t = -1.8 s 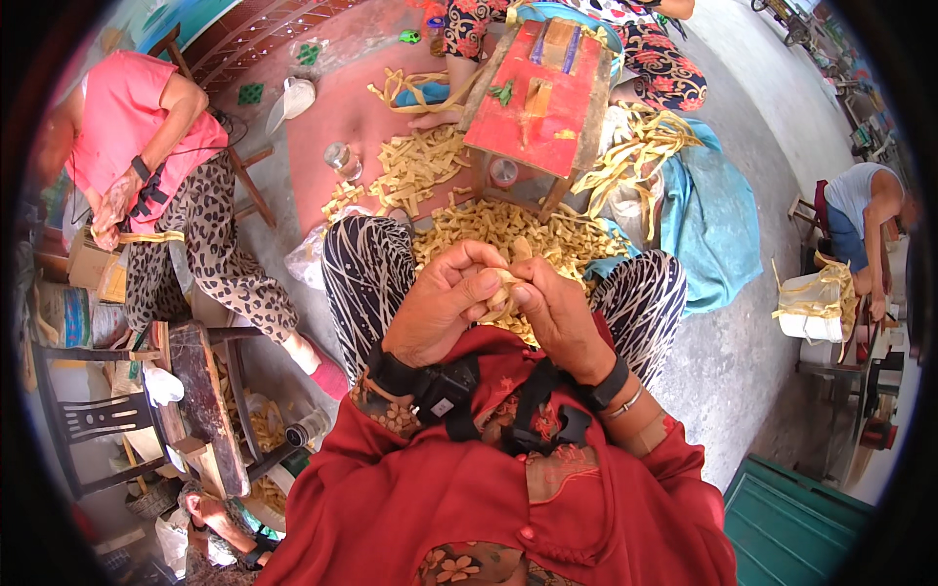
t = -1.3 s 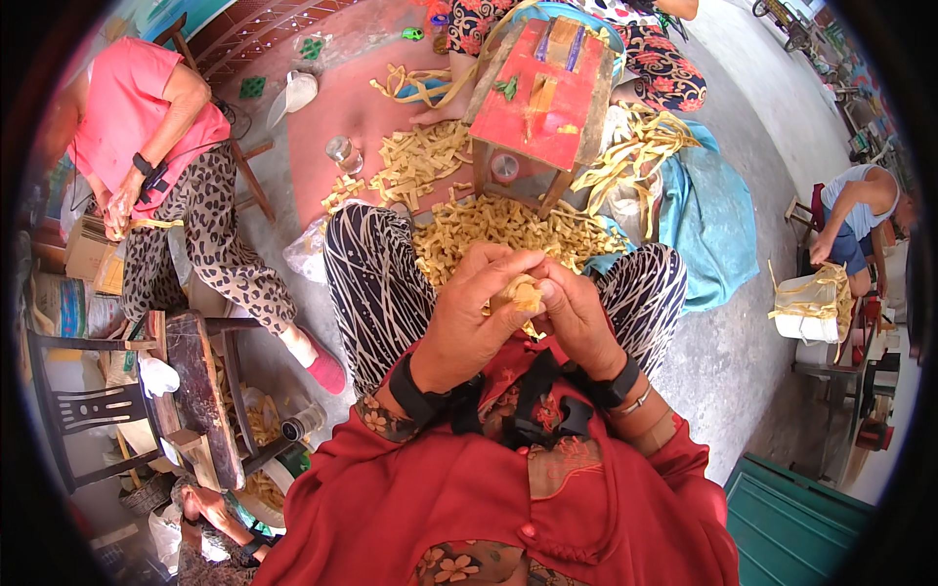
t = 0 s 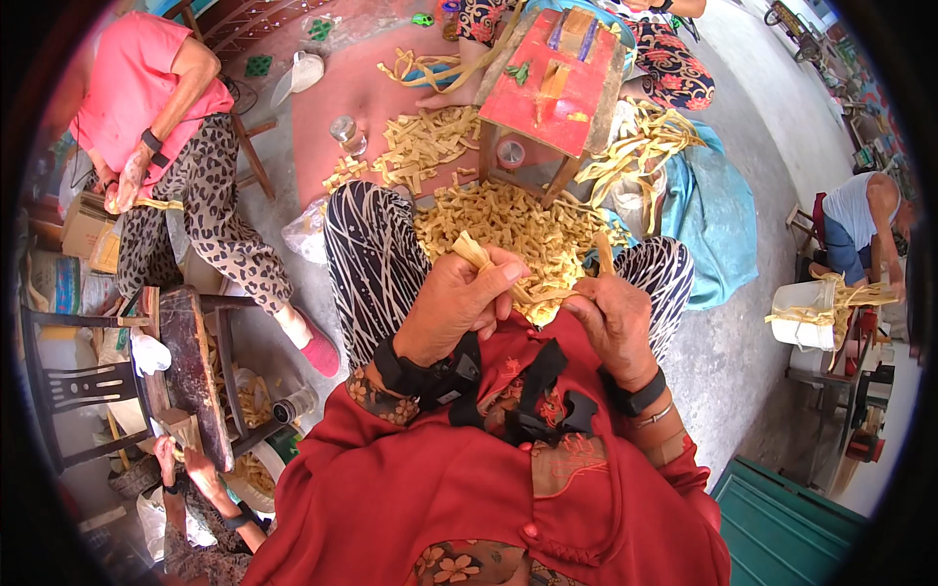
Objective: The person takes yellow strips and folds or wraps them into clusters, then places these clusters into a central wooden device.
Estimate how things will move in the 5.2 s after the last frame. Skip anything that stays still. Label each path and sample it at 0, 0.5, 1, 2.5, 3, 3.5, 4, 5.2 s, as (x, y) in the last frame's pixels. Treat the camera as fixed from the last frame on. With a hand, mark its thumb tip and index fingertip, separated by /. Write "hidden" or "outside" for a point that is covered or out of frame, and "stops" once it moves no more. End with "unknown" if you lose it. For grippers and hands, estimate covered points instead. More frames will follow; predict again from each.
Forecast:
short yellow strip: (533, 290) (532, 290) (564, 301) (553, 230) (556, 237) (548, 225) (555, 243) (561, 261)
left hand: (511, 262)/(523, 276) (498, 277)/(509, 274) (495, 318)/(513, 304) (548, 229)/(567, 229) (551, 218)/(555, 215) (544, 238)/(557, 226) (550, 254)/(558, 244) (558, 267)/(570, 253)
right hand: (563, 304)/(577, 292) (566, 311)/(581, 295) (613, 304)/(626, 291) (557, 265)/(565, 258) (548, 281)/(552, 261) (562, 238)/(570, 233) (564, 258)/(575, 242) (576, 244)/(567, 256)

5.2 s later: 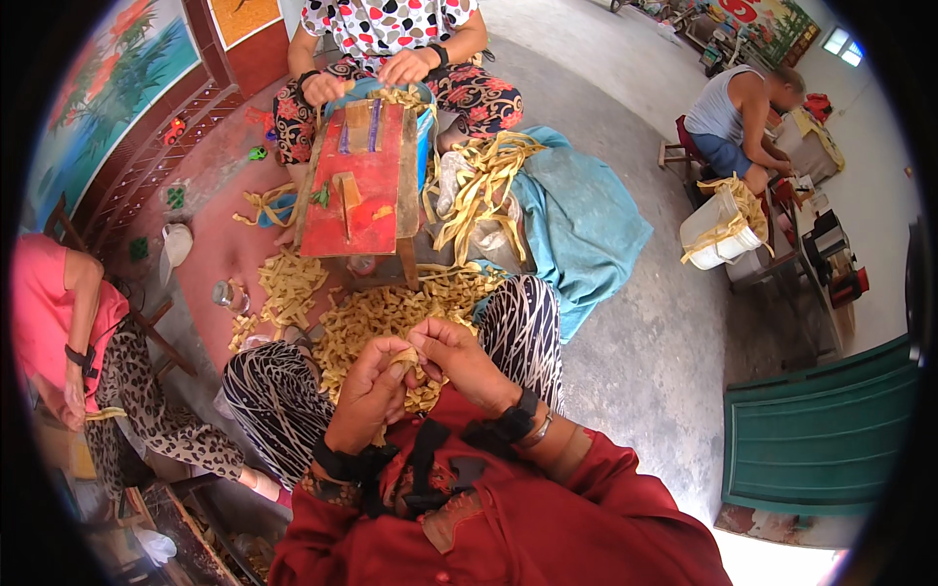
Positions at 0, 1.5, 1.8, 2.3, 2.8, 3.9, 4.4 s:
short yellow strip: (405, 359) (424, 355) (417, 349) (429, 351) (437, 340) (353, 212) (357, 217)
left hand: (400, 368)/(407, 349) (411, 373)/(418, 351) (407, 371)/(401, 342) (405, 378)/(415, 359) (413, 362)/(423, 346) (331, 219)/(331, 220) (339, 218)/(336, 220)
right hand: (413, 336)/(410, 350) (423, 326)/(406, 353) (401, 352)/(411, 363) (427, 351)/(430, 350) (442, 319)/(429, 339) (363, 203)/(371, 207) (366, 208)/(375, 212)

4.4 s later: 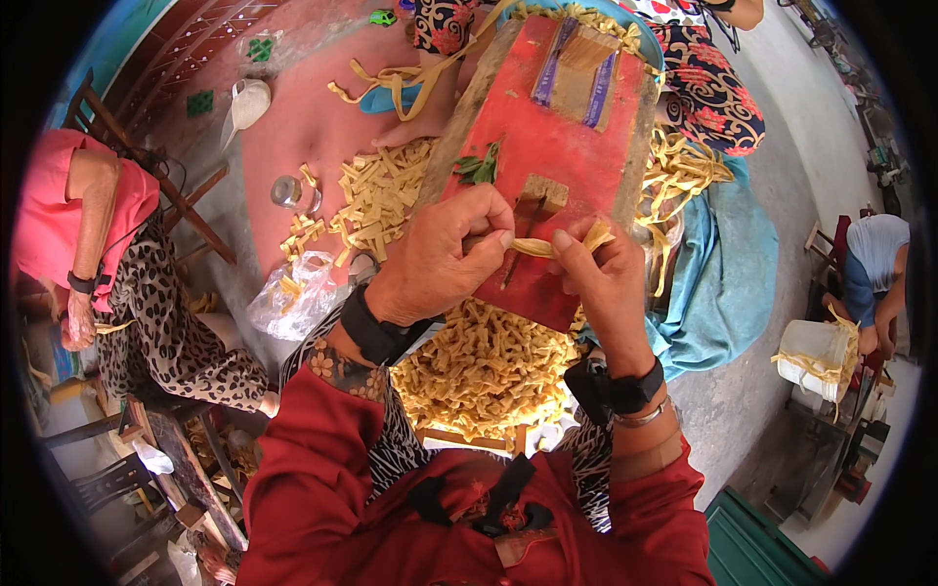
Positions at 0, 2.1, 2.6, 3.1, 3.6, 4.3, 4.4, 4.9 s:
short yellow strip: (536, 248) (514, 245) (502, 337) (402, 329) (320, 241) hidden hidden hidden
left hand: (506, 237)/(500, 238) (499, 228)/(499, 228) (504, 336)/(500, 329) (409, 297)/(406, 298) (311, 198)/(309, 190) (499, 397)/(506, 378) (500, 399)/(515, 371) (520, 417)/(539, 389)
right hand: (557, 237)/(566, 250) (536, 251)/(539, 255) (520, 327)/(526, 323) (485, 415)/(485, 399) (481, 447)/(483, 430) (580, 339)/(582, 346) (598, 321)/(598, 327) (561, 301)/(563, 303)

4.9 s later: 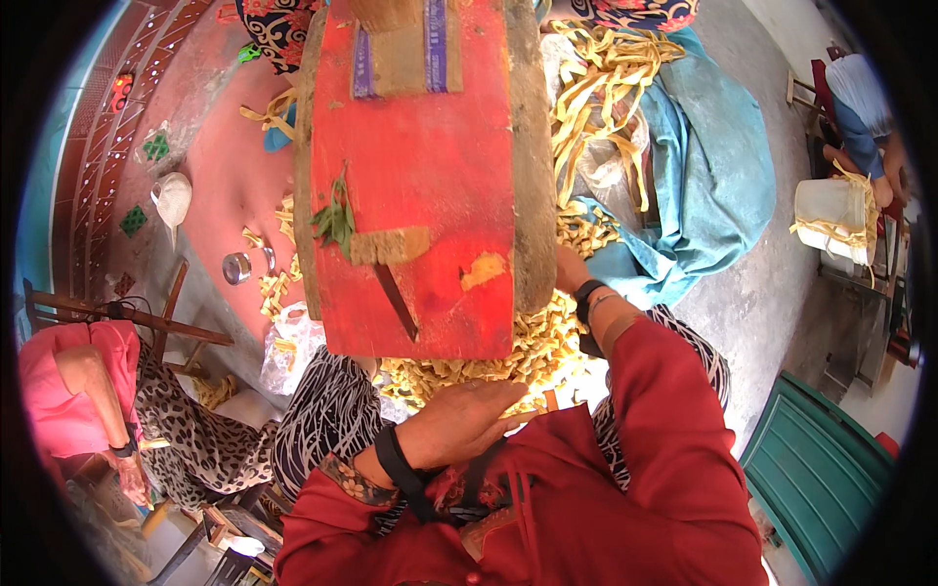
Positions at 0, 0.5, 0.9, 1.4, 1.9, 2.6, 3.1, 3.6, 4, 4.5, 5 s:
long yellow strip: hidden hidden hidden hidden hidden (496, 349) (550, 362) (596, 416) (588, 424) (533, 480) (532, 545)
left hand: (511, 422)/(524, 386) (518, 426)/(531, 391) (501, 431)/(511, 405) (495, 416)/(513, 387) (516, 412)/(525, 377) (476, 346)/(478, 360) (505, 401)/(515, 388) (524, 451)/(532, 440) (500, 416)/(495, 405) (471, 450)/(494, 455) (532, 561)/(531, 555)
right hand: (537, 255)/(541, 255) (535, 268)/(535, 257) (529, 274)/(531, 267) (522, 271)/(525, 268) (539, 292)/(544, 291) (506, 358)/(512, 357) (534, 400)/(500, 398) (648, 385)/(618, 381) (718, 434)/(678, 431) (548, 516)/(521, 520) (551, 540)/(528, 523)

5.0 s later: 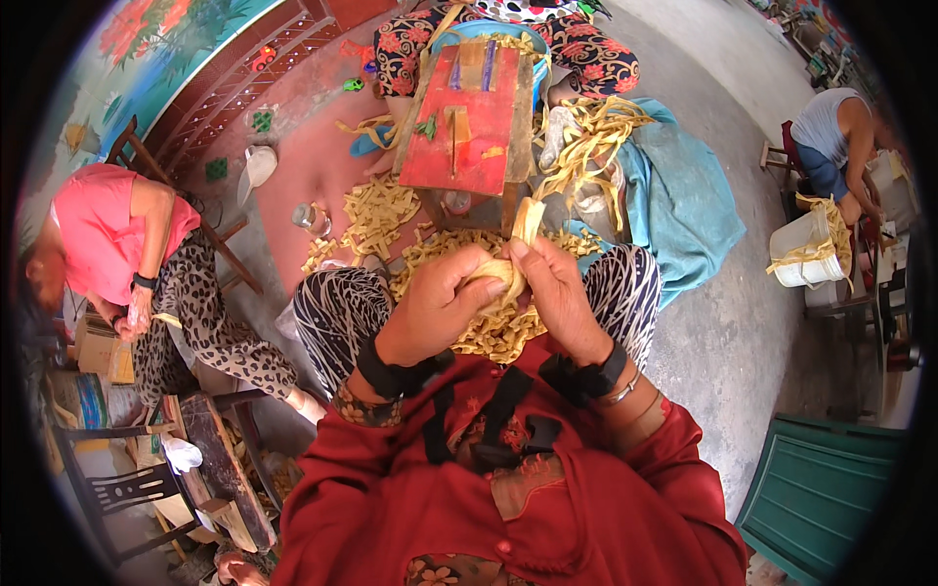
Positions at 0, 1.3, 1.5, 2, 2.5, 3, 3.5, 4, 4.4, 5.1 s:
long yellow strip: (506, 270) (530, 318) (534, 305) (509, 296) (495, 292) (494, 312) (496, 323) (488, 313) (479, 297) (473, 308)
left hand: (504, 291)/(504, 290) (520, 297)/(554, 287) (482, 277)/(535, 286) (493, 282)/(507, 292) (457, 272)/(483, 282) (486, 307)/(498, 299) (504, 334)/(517, 313) (516, 328)/(513, 301) (469, 292)/(467, 289) (480, 299)/(484, 308)
right hand: (520, 251)/(504, 263) (553, 284)/(551, 265) (593, 281)/(581, 295) (538, 304)/(542, 302) (521, 313)/(526, 302) (509, 306)/(499, 302) (519, 313)/(521, 305) (514, 303)/(515, 299) (502, 311)/(508, 319) (511, 315)/(517, 320)

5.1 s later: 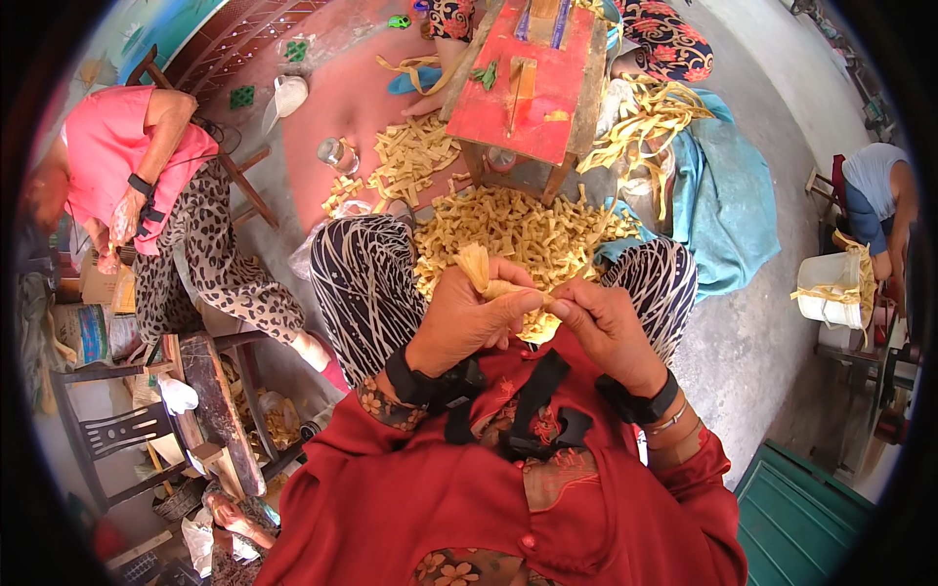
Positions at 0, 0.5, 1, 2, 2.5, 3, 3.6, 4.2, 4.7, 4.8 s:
long yellow strip: (513, 292) (521, 281) (515, 117) (480, 293) (475, 308) (535, 342) (539, 325) (540, 284) (523, 266) (510, 249)
left hand: (524, 285)/(525, 293) (501, 256)/(502, 261) (487, 102)/(489, 109) (492, 237)/(514, 253) (470, 332)/(465, 315) (514, 352)/(539, 305) (524, 287)/(562, 290) (456, 233)/(513, 254) (502, 244)/(507, 252) (488, 227)/(493, 232)
right hand: (554, 306)/(558, 311) (563, 301)/(571, 309) (561, 130)/(574, 144) (465, 391)/(472, 384) (488, 299)/(502, 312) (554, 324)/(548, 322) (567, 282)/(557, 244) (586, 294)/(586, 311) (536, 284)/(540, 285) (539, 272)/(548, 283)

